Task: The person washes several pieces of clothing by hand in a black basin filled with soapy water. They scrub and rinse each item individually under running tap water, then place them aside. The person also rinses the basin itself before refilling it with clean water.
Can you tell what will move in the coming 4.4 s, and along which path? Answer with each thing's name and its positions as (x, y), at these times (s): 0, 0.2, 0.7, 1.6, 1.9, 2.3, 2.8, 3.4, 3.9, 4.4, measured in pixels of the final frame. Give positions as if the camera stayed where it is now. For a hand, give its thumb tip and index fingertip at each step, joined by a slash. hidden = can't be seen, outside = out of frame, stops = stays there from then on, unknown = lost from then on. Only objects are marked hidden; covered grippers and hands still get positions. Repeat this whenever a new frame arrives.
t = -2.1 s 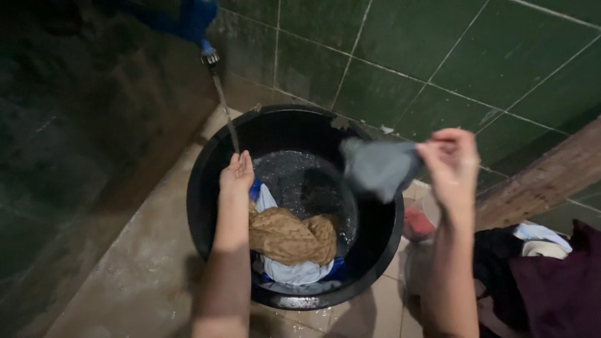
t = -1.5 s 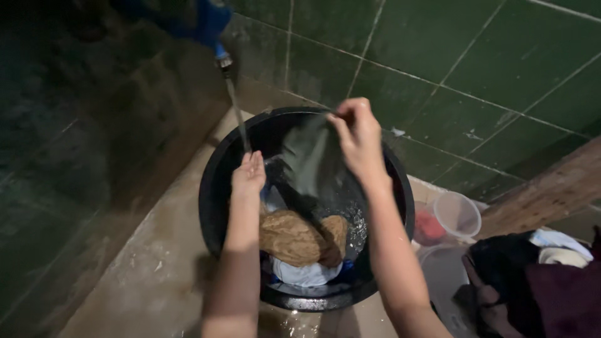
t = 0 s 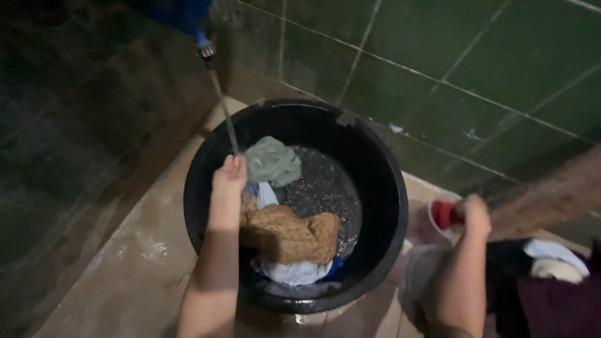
red garment: (444, 214) (465, 200) (372, 178) (233, 184) stops
clear plastic pitcher: (438, 221) (438, 221) (438, 221) (438, 221) (438, 221) (438, 221) (438, 221) (438, 212) (438, 154) (362, 102)
left hand: (232, 160)/(230, 150) (233, 161)/(230, 150) (253, 153)/(261, 147) (207, 188)/(195, 179) (207, 212)/(185, 187) (195, 195)/(183, 170) (247, 165)/(249, 160) (239, 190)/(242, 185) (246, 183)/(247, 179) (246, 182)/(251, 177)
right hand: (453, 210)/(457, 212) (504, 180)/(505, 181) (429, 111)/(436, 109) (244, 135)/(239, 142) (240, 175)/(238, 169) (239, 172)/(240, 173) (268, 170)/(264, 167) (434, 201)/(435, 205) (470, 178)/(461, 179) (389, 122)/(386, 121)

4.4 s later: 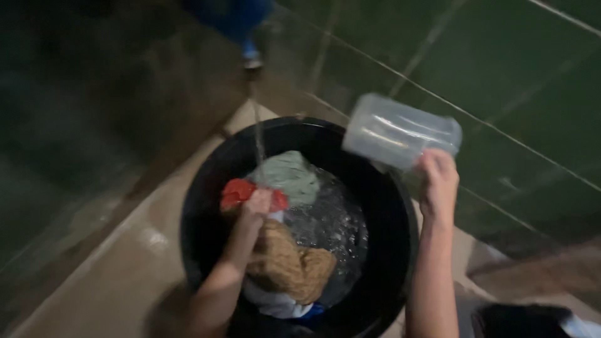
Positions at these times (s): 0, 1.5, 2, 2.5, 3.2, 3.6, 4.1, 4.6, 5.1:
clear plastic pitcher: (401, 134) (242, 139) (244, 139) (144, 171) (156, 146) (243, 135) (239, 138) (243, 127) (228, 137)
right hand: (424, 158)/(421, 156) (249, 140)/(259, 144) (250, 133)/(261, 133) (197, 123)/(200, 138) (207, 97)/(205, 112) (246, 133)/(250, 128) (251, 124)/(258, 126) (249, 115)/(255, 115) (240, 114)/(250, 121)

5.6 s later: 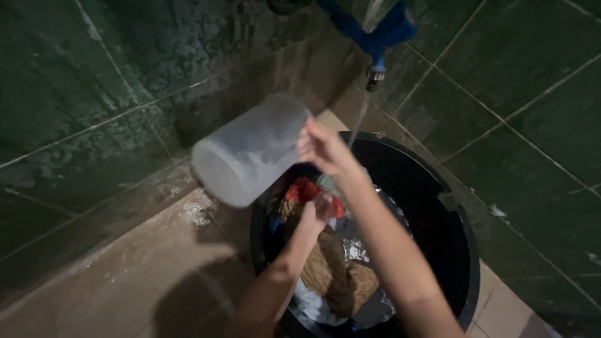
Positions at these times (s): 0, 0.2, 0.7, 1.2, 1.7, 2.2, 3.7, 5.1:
red garment: (305, 193) (305, 193) (340, 199) (370, 203) (371, 199) (373, 203) (406, 222) (449, 174)
clear plastic pitcher: (254, 150) (232, 161) (340, 224) (593, 315) (546, 325) stops
left hand: (319, 188)/(322, 186) (308, 187)/(311, 185) (299, 190)/(302, 178) (347, 222)/(342, 199) (330, 212)/(330, 197) (345, 205)/(343, 203) (362, 252)/(358, 223) (366, 204)/(354, 179)
right hand: (310, 121)/(300, 132) (291, 129)/(274, 136) (400, 185)/(389, 181) (582, 306)/(581, 314) (514, 315)/(552, 327) (396, 246)/(403, 235) (393, 245)/(399, 235) (362, 169)/(362, 162)

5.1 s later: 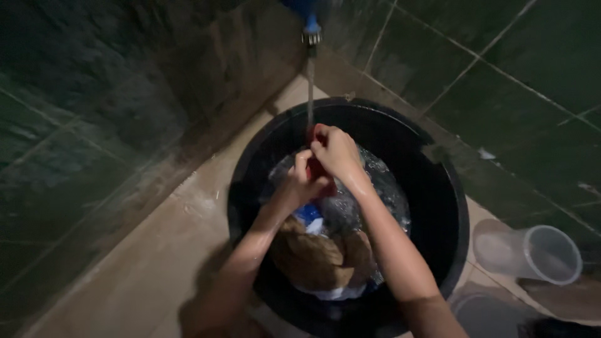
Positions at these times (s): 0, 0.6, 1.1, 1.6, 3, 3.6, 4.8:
red garment: (319, 164) (309, 131) (312, 125) (307, 152) (296, 147) (280, 129) (290, 133)
left hand: (326, 179)/(311, 157) (312, 75)/(311, 83) (296, 117)/(303, 116) (302, 123)/(299, 137) (300, 126)/(290, 124) (289, 131)/(282, 126) (276, 124)/(288, 122)
right hand: (314, 145)/(313, 137) (314, 130)/(312, 116) (291, 117)/(297, 123) (318, 127)/(320, 132) (304, 135)/(304, 124) (306, 154)/(307, 123) (309, 108)/(302, 96)

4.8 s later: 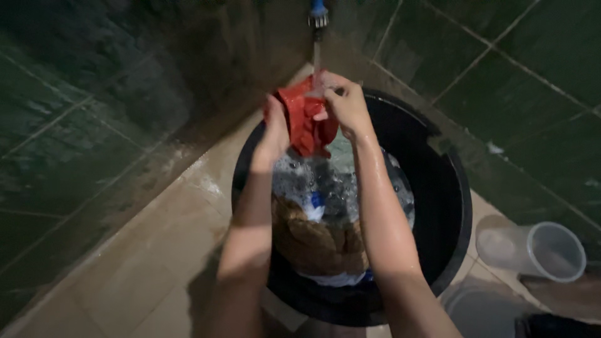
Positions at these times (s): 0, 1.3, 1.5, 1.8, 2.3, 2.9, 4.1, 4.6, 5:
red garment: (305, 117) (315, 114) (320, 134) (323, 133) (318, 133) (323, 137) (315, 107) (325, 114) (323, 104)
left hand: (291, 108)/(303, 106) (317, 105)/(323, 113) (310, 102)/(320, 112) (308, 101)/(318, 104) (300, 135)/(293, 122) (318, 103)/(326, 93) (325, 98)/(308, 76) (329, 96)/(328, 90) (303, 88)/(321, 85)
right hand: (325, 91)/(318, 78) (330, 94)/(326, 110) (333, 105)/(327, 117) (327, 151)/(341, 111) (364, 106)/(361, 92) (316, 124)/(317, 85) (345, 98)/(318, 108) (340, 96)/(318, 98) (337, 69)/(331, 81)

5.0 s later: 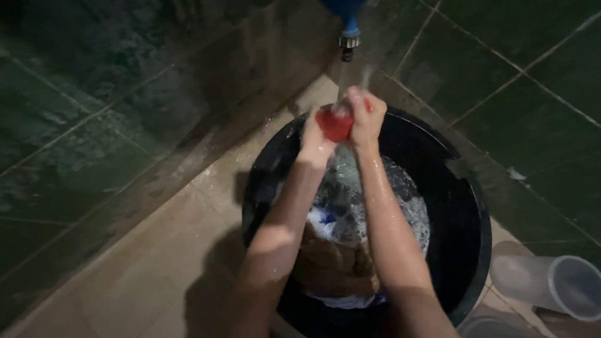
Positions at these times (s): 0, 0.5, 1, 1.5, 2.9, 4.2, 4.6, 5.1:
red garment: (336, 123) (338, 126) (343, 132) (343, 114) (440, 254) (548, 305) stops
pale garment with blue waistband: (347, 300) (347, 300) (347, 300) (347, 300) (347, 300) (309, 232) (361, 249) (376, 215)
brown garment: (335, 268) (335, 268) (335, 268) (335, 268) (335, 268) (328, 276) (347, 295) (347, 295)
left hand: (315, 103)/(334, 102) (327, 96)/(316, 96) (351, 115)/(341, 106) (300, 102)/(307, 102) (373, 215)/(360, 208) (330, 289)/(324, 277) (336, 260)/(329, 250) (324, 206)/(325, 187)
right hand: (354, 91)/(347, 103) (377, 103)/(346, 105) (361, 115)/(337, 107) (377, 104)/(358, 107) (395, 231)/(390, 233) (317, 235)/(326, 231) (368, 243)/(359, 230) (447, 201)/(450, 187)

